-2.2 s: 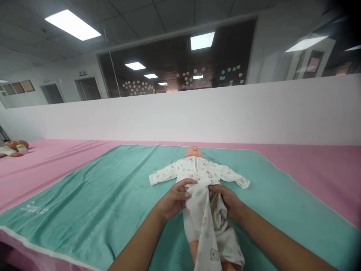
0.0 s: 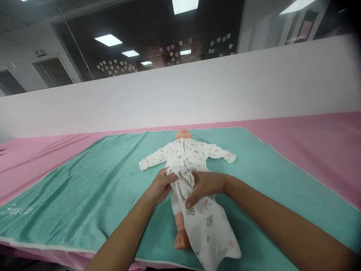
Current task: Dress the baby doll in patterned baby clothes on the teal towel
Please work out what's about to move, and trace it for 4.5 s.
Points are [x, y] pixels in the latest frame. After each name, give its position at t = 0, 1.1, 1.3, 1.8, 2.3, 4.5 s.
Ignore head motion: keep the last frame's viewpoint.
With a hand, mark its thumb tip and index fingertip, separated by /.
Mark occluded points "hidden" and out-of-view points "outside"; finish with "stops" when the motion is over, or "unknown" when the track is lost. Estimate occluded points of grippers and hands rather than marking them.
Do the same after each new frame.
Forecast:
white patterned baby pants: [203, 214] [192, 197] [189, 196] [188, 197] [190, 197] [180, 228]
baby doll: [187, 167] [187, 167] [187, 167] [187, 167] [187, 167] [186, 176]
left hand: [179, 174]/[185, 176] [183, 182]/[182, 172] [179, 178]/[177, 170] [182, 175]/[176, 169] [183, 172]/[180, 166] unknown
right hand: [190, 206]/[183, 198] [183, 188]/[178, 182] [183, 190]/[177, 184] [187, 187]/[180, 185] [193, 206]/[190, 206] [181, 230]/[167, 198]

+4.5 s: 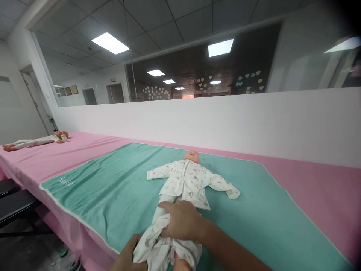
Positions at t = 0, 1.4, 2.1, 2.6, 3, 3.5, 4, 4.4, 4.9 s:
white patterned baby pants: [165, 245] [172, 231] [177, 228] [177, 228] [177, 228] [176, 235] [188, 228] [192, 225] [191, 230]
baby doll: [182, 194] [180, 193] [180, 180] stops
white patterned baby shirt: [187, 181] [187, 181] [181, 173] [182, 176] [184, 174] stops
right hand: [159, 236]/[158, 206] [167, 221]/[158, 203] [191, 172]/[192, 177] [223, 188]/[223, 183] [200, 190]/[199, 180] [183, 217]/[189, 218] [195, 190]/[192, 189] [193, 193]/[192, 194] [188, 196]/[197, 208]

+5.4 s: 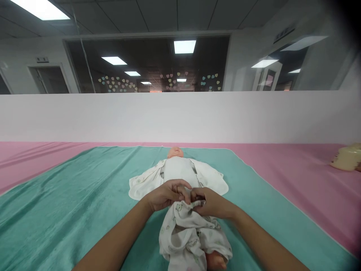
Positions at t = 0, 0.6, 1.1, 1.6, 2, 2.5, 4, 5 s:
white patterned baby pants: [192, 233] [194, 231] [191, 234] [183, 220] [185, 218] [183, 205] stops
left hand: [185, 199]/[191, 190] [194, 198]/[180, 197] [190, 207]/[176, 201] [170, 191]/[161, 186] [169, 177]/[163, 177] [169, 167]/[169, 168] [170, 171]/[174, 175] unknown
right hand: [196, 209]/[198, 206] [194, 194]/[195, 188] [195, 201]/[198, 197] [201, 187]/[212, 188] [202, 184]/[202, 183] [194, 173]/[187, 172] [190, 172]/[188, 171] [189, 176]/[186, 177]

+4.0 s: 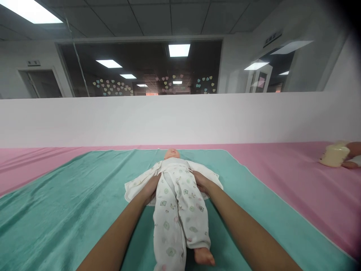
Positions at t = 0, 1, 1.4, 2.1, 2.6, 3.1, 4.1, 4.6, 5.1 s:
right hand: [186, 173]/[183, 173] [185, 178]/[181, 179] [191, 172]/[188, 174] [174, 168]/[170, 166] [171, 169]/[175, 169] [172, 167]/[176, 170] [179, 161]/[181, 162] [187, 167]/[189, 173] [169, 159]/[174, 163]

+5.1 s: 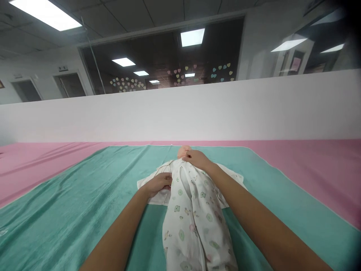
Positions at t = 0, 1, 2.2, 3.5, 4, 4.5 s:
white patterned baby pants: [194, 209] [194, 211] [194, 213] [195, 215] [200, 214] [185, 211]
left hand: [177, 183]/[178, 183] [172, 169]/[173, 166] [177, 181]/[174, 185] [174, 191]/[180, 186] [183, 186]/[187, 179] [177, 177]/[179, 174]
right hand: [184, 157]/[189, 161] [197, 158]/[200, 164] [181, 165]/[181, 164] [207, 179]/[206, 179] [206, 178]/[200, 174] [198, 180]/[194, 176]

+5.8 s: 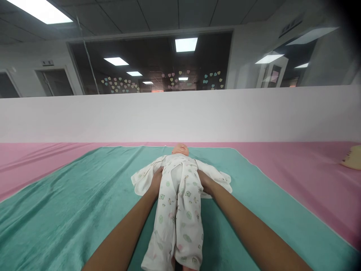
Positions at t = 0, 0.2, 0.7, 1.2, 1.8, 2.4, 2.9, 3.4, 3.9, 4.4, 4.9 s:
white patterned baby pants: [179, 205] [179, 206] [178, 204] [179, 196] [178, 206] [180, 199] [185, 207] [180, 199] [183, 204] [181, 209] [181, 209]
right hand: [190, 173]/[186, 173] [191, 174]/[187, 176] [192, 159]/[191, 160] [186, 159]/[189, 163] [196, 188]/[198, 192] outside outside outside outside [214, 236]/[210, 239] [221, 180]/[225, 182]

